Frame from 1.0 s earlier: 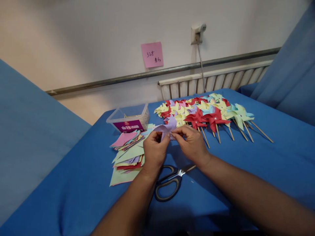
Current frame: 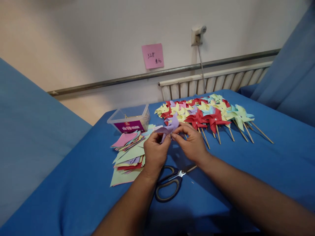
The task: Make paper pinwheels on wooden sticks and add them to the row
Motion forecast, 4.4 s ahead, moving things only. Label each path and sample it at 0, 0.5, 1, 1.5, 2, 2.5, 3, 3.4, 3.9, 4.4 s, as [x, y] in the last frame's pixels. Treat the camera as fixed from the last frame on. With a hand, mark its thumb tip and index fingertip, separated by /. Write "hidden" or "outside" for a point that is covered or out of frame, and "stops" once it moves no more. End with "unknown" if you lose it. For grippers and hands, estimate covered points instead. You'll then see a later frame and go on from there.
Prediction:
left hand: [171, 135]/[168, 134] [170, 136]/[169, 133] [171, 136]/[169, 133] [171, 137]/[170, 135] [173, 139]/[170, 135] [172, 137]/[169, 135] [174, 137]/[170, 136] [172, 136]/[169, 133] [171, 134]/[168, 139] [170, 135]/[169, 140]
right hand: [174, 134]/[174, 135] [172, 135]/[177, 120] [171, 136]/[173, 134] [171, 136]/[172, 135] [171, 137]/[173, 135] [172, 137]/[172, 133] [172, 137]/[172, 136] [172, 135]/[172, 132] stops

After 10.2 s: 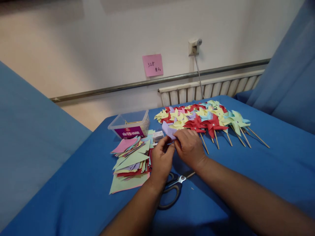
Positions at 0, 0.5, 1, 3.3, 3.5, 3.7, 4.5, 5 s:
purple paper pinwheel: [169, 132] [163, 134] [168, 138] [165, 143] [164, 139] [164, 138] [166, 136] [167, 136]
thin wooden stick: hidden hidden hidden [159, 118] [176, 144] [176, 148] [176, 155] [174, 156]
left hand: [175, 143]/[174, 136] [167, 137]/[167, 138] [173, 140]/[173, 139] [171, 142]/[171, 143] [168, 139]/[168, 142] stops
right hand: [176, 139]/[173, 138] [166, 153]/[165, 141] [174, 140]/[177, 132] [158, 118]/[155, 114] [171, 140]/[171, 143] [170, 141]/[172, 146] [170, 145]/[172, 151] [169, 146]/[172, 149]

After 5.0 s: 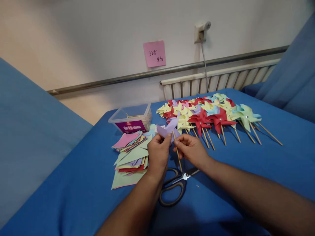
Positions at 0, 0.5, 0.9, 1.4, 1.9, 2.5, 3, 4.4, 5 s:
purple paper pinwheel: [170, 130] [171, 130] [171, 131] [171, 131] [171, 131] [171, 130] [172, 130] [174, 130] [178, 132]
thin wooden stick: [178, 152] [176, 153] [176, 153] [176, 154] [177, 152] [178, 151] [178, 152] [176, 150] [185, 153]
left hand: [171, 134]/[170, 139] [172, 134]/[172, 139] [173, 134]/[172, 140] [173, 135]/[172, 140] [173, 135]/[173, 139] [175, 135]/[174, 138] [177, 137]/[175, 136] [179, 135]/[176, 133] [185, 139]/[182, 138]
right hand: [173, 141]/[175, 145] [172, 142]/[175, 146] [171, 143]/[176, 146] [171, 143]/[176, 146] [171, 143]/[177, 147] [173, 143]/[178, 147] [174, 143]/[179, 146] [181, 130]/[183, 130] [178, 134]/[178, 130]

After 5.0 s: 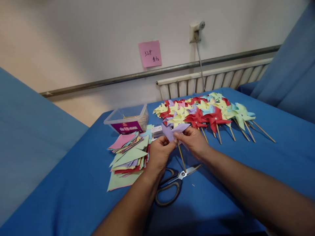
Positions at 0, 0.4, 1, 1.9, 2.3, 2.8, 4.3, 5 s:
purple paper pinwheel: [174, 132] [174, 134] [174, 135] [174, 134] [174, 135] [174, 134] [170, 133] [165, 126]
thin wooden stick: [181, 153] [181, 155] [180, 155] [181, 156] [181, 156] [182, 156] [179, 152] [175, 144]
left hand: [180, 139]/[177, 139] [180, 140]/[177, 138] [180, 141]/[177, 139] [179, 141]/[177, 139] [179, 141]/[177, 140] [179, 140]/[177, 140] [175, 137]/[172, 135] [169, 133]/[168, 133]
right hand: [173, 135]/[174, 131] [173, 134]/[173, 131] [174, 136]/[173, 131] [174, 136]/[173, 131] [174, 136]/[172, 132] [175, 135]/[172, 131] [177, 130]/[174, 135] [169, 139]/[172, 141]

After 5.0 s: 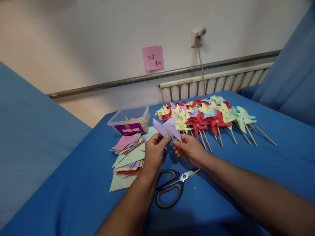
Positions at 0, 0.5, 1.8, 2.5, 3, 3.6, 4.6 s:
purple paper pinwheel: [167, 128] [169, 130] [166, 135] stops
thin wooden stick: [177, 146] [178, 150] [171, 157] [171, 158] [169, 159] [170, 160] [167, 160]
left hand: [171, 135]/[170, 135] [159, 131]/[160, 128] [168, 134]/[166, 131] [171, 135]/[169, 130] [171, 136]/[169, 131] [171, 136]/[170, 133] [168, 136]/[166, 134]
right hand: [171, 141]/[174, 143] [174, 143]/[173, 147] [183, 130]/[177, 128] [175, 143]/[170, 131] [176, 143]/[169, 135] [172, 145]/[171, 135] [176, 139]/[176, 133]

